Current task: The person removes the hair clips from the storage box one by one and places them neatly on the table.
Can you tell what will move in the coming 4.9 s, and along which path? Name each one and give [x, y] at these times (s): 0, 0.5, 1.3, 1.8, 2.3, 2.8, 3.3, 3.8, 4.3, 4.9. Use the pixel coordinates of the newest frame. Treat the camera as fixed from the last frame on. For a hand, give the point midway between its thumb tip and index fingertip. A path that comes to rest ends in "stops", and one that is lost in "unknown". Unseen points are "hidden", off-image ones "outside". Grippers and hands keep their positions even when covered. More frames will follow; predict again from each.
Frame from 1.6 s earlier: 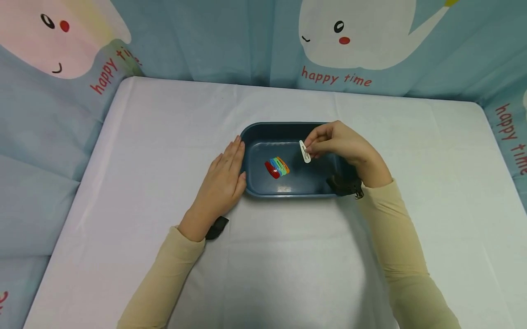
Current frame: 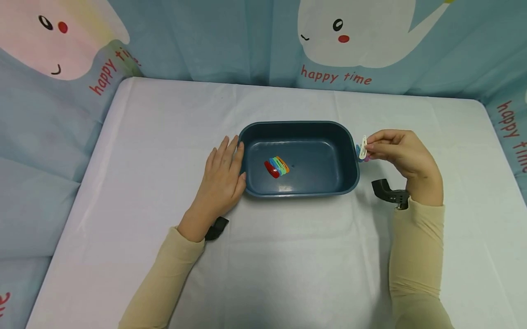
white hair clip: [363, 148] [380, 147] [374, 150] stops
right hand: [364, 146] [379, 144] [372, 146] [370, 147] [369, 147] [370, 147] [373, 146] [376, 145] [377, 138] [343, 132]

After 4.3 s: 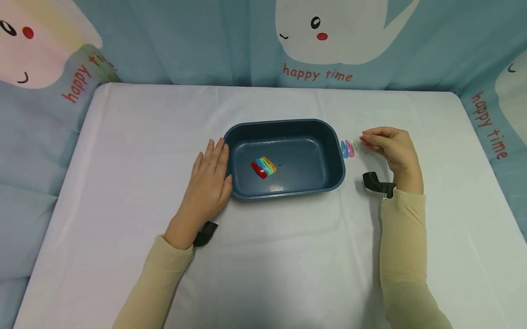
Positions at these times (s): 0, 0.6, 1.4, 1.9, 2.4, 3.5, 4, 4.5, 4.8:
right hand: [360, 134] [326, 130] [286, 139] [272, 141] [267, 146] [266, 160] stops

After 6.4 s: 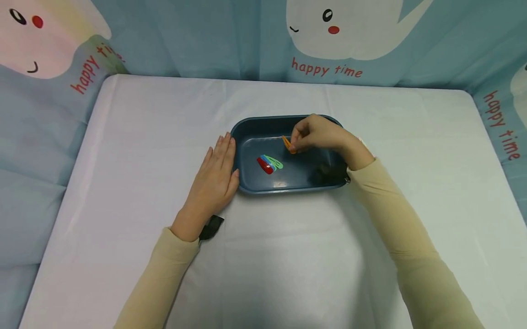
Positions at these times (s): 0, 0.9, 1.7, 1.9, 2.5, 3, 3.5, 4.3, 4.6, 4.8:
orange hair clip: [289, 145] [335, 147] [335, 146] [335, 146] [339, 144] [354, 137] [369, 138] [372, 140] stops
right hand: [289, 147] [335, 152] [335, 151] [335, 150] [337, 149] [353, 140] [367, 138] stops

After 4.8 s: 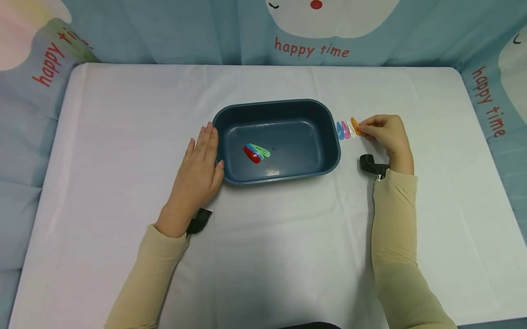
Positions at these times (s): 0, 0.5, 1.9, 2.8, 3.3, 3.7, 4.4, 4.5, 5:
right hand: [355, 127] [354, 127] [355, 128] [360, 127] [356, 116] [333, 118] [284, 130] [277, 130] [256, 132]

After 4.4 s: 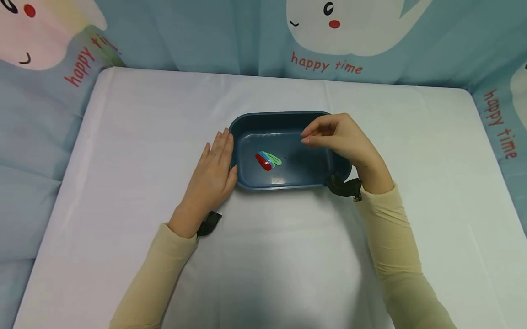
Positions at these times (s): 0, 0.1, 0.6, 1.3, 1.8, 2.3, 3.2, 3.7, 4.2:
light green hair clip: [273, 158] [273, 158] [273, 158] [273, 158] [273, 159] [273, 158] [274, 153] [275, 150] [293, 146]
right hand: [299, 139] [293, 139] [271, 139] [271, 148] [268, 155] [269, 156] [270, 150] [271, 148] [289, 145]

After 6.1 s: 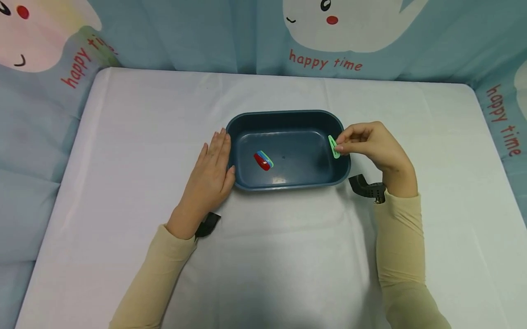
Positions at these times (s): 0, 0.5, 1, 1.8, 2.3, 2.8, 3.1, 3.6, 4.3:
light green hair clip: [334, 147] [338, 146] [350, 141] [372, 138] stops
right hand: [335, 147] [338, 146] [351, 139] [372, 136] stops

